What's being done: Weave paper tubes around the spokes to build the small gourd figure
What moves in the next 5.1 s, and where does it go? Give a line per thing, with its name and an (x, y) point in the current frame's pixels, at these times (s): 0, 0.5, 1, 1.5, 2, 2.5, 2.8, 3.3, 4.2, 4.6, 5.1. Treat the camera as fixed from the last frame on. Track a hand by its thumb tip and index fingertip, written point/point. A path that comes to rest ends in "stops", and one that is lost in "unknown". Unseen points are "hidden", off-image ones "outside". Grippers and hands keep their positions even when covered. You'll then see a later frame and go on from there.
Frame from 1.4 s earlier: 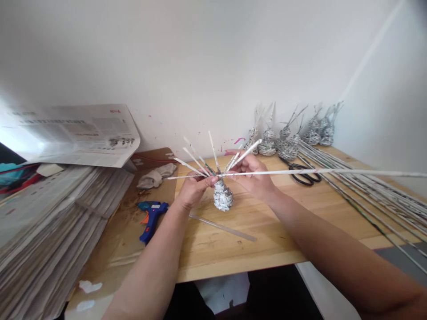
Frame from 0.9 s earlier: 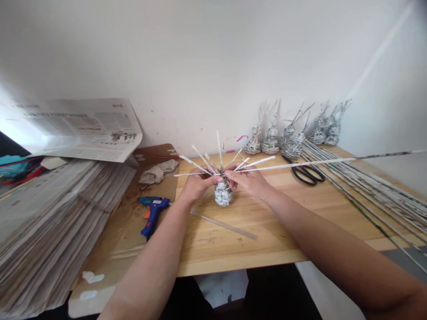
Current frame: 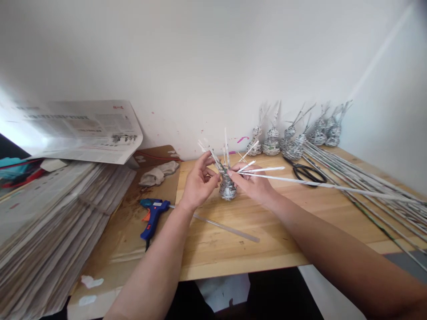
woven newspaper gourd with spokes and long weaving tube: (227, 185) (228, 187) (227, 187) (228, 186) (228, 187) (228, 188) (226, 188) (229, 194) (228, 197) stops
left hand: (223, 175)/(213, 152) (230, 176)/(224, 173) (226, 174)/(223, 174) (226, 174)/(223, 172) (225, 177)/(223, 172) (228, 178)/(223, 175) (224, 174)/(219, 174) (222, 176)/(219, 176) stops
right hand: (228, 173)/(229, 179) (228, 177)/(225, 177) (227, 175)/(229, 173) (229, 172)/(229, 172) (231, 172)/(229, 170) (230, 172)/(229, 176) (233, 167)/(233, 174) (230, 173)/(231, 170) (230, 174)/(227, 173) stops

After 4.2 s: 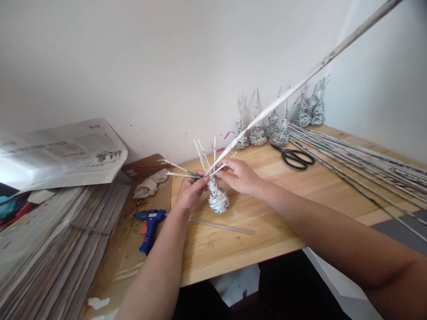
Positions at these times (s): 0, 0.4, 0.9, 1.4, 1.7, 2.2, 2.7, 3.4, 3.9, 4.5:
left hand: (209, 178)/(207, 178) (211, 179)/(206, 179) (213, 180)/(208, 179) (216, 185)/(212, 184) (217, 183)/(211, 182) (215, 177)/(208, 181) stops
right hand: (216, 173)/(213, 173) (215, 175)/(213, 174) (214, 176)/(216, 173) (218, 182)/(216, 178) (218, 181)/(220, 177) (213, 178)/(218, 174) (212, 175)/(216, 175) (215, 177)/(216, 170) (213, 177)/(214, 172) (216, 174)/(212, 175)

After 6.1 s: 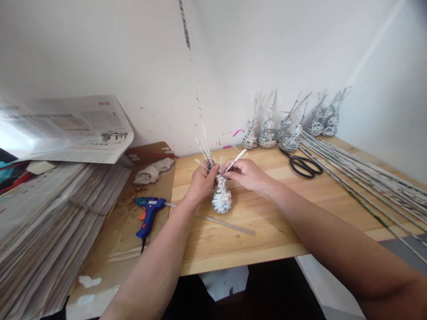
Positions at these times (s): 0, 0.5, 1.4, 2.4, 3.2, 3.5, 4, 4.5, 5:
woven newspaper gourd with spokes and long weaving tube: (222, 196) (226, 196) (231, 198) (230, 194) (224, 191) (224, 192) (222, 194) (222, 196) (223, 192)
left hand: (222, 165)/(218, 171) (227, 175)/(220, 171) (227, 174)/(224, 177) (227, 171)/(223, 173) (217, 170)/(215, 162) (217, 171)/(212, 166) (218, 174)/(215, 165) (220, 177)/(216, 171) (214, 176)/(216, 162)
right hand: (224, 175)/(222, 175) (222, 170)/(225, 170) (224, 166)/(225, 171) (226, 161)/(225, 164) (223, 167)/(230, 174) (222, 168)/(229, 175) (221, 168)/(226, 176) (219, 170)/(224, 177) (221, 167)/(225, 173)

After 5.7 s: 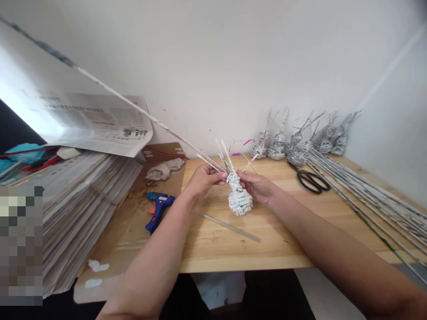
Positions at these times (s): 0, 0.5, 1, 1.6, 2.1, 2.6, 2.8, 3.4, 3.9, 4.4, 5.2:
right hand: (235, 171)/(237, 179) (235, 171)/(236, 178) (235, 171)/(237, 179) (235, 172)/(237, 179) (232, 174)/(236, 180) (232, 173)/(234, 180) (231, 174)/(233, 180) (231, 174)/(231, 180) (231, 173)/(233, 179) (229, 175)/(231, 182) (229, 181)/(228, 185)

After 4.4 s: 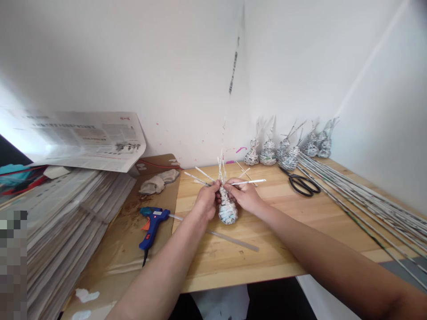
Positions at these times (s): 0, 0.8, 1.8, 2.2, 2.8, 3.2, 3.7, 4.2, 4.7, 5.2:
woven newspaper gourd with spokes and long weaving tube: (228, 208) (231, 210) (228, 208) (228, 210) (223, 208) (221, 207) (219, 210) (221, 210) (227, 196) (225, 195)
left hand: (224, 177)/(221, 187) (228, 183)/(218, 189) (226, 184)/(221, 184) (226, 189)/(223, 183) (225, 181)/(222, 185) (224, 179)/(222, 184) (227, 183)/(223, 185) (222, 176)/(222, 179) (227, 189)/(223, 176) (220, 178)/(219, 175)

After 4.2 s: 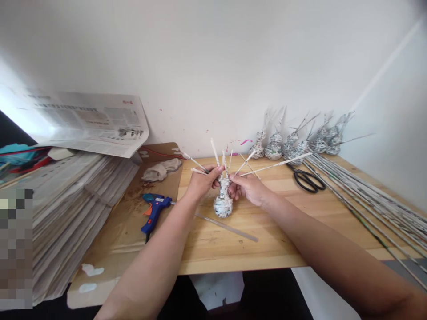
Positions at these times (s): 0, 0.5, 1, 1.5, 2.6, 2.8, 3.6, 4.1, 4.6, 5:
woven newspaper gourd with spokes and long weaving tube: (223, 200) (230, 187) stops
left hand: (226, 167)/(225, 170) (230, 180)/(227, 166) (223, 168)/(222, 165) (224, 167)/(220, 162) (232, 177)/(228, 159) (231, 177)/(228, 158) (231, 174)/(230, 174) (233, 175)/(232, 173) (229, 172)/(227, 172) (232, 173)/(228, 172)
right hand: (228, 175)/(229, 183) (234, 175)/(232, 180) (235, 175)/(233, 181) (238, 167)/(236, 173) (234, 173)/(233, 182) (235, 172)/(235, 183) (234, 173)/(234, 184) (234, 174)/(230, 174) (234, 173)/(231, 172) (237, 171)/(233, 169)

